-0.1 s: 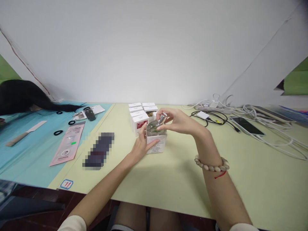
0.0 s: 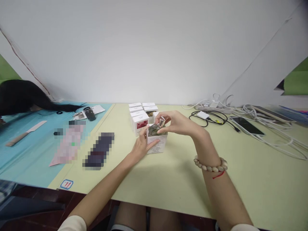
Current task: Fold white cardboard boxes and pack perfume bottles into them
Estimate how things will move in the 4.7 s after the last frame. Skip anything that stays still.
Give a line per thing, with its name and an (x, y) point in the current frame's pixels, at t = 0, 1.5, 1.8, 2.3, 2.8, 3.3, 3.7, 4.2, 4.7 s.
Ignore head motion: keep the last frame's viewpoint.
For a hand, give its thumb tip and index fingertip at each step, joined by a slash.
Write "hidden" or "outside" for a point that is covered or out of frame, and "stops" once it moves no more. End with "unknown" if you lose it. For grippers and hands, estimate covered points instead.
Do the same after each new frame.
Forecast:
glass perfume bottle with silver cap: (156, 129) (157, 137) (158, 137) (156, 137) (157, 137) (157, 137) (160, 138) (159, 138) hidden
left hand: (157, 142)/(148, 126) (155, 141)/(153, 134) (155, 141)/(149, 130) (155, 142)/(148, 131) (155, 141)/(147, 131) (155, 141)/(151, 131) (157, 142)/(153, 130) (156, 142)/(156, 133) (158, 144)/(159, 136)
right hand: (159, 132)/(157, 126) (160, 140)/(156, 138) (160, 137)/(157, 135) (165, 129)/(160, 129) (163, 130)/(158, 132) (163, 135)/(159, 132) (168, 133)/(163, 131) (173, 134)/(167, 133) (174, 140)/(171, 137)

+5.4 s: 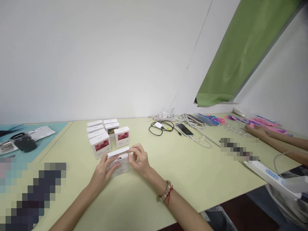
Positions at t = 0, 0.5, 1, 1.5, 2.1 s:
left hand: (116, 165)/(118, 158) (118, 163)/(118, 155) (118, 163)/(121, 157) (116, 163)/(114, 162) (115, 163)/(117, 155)

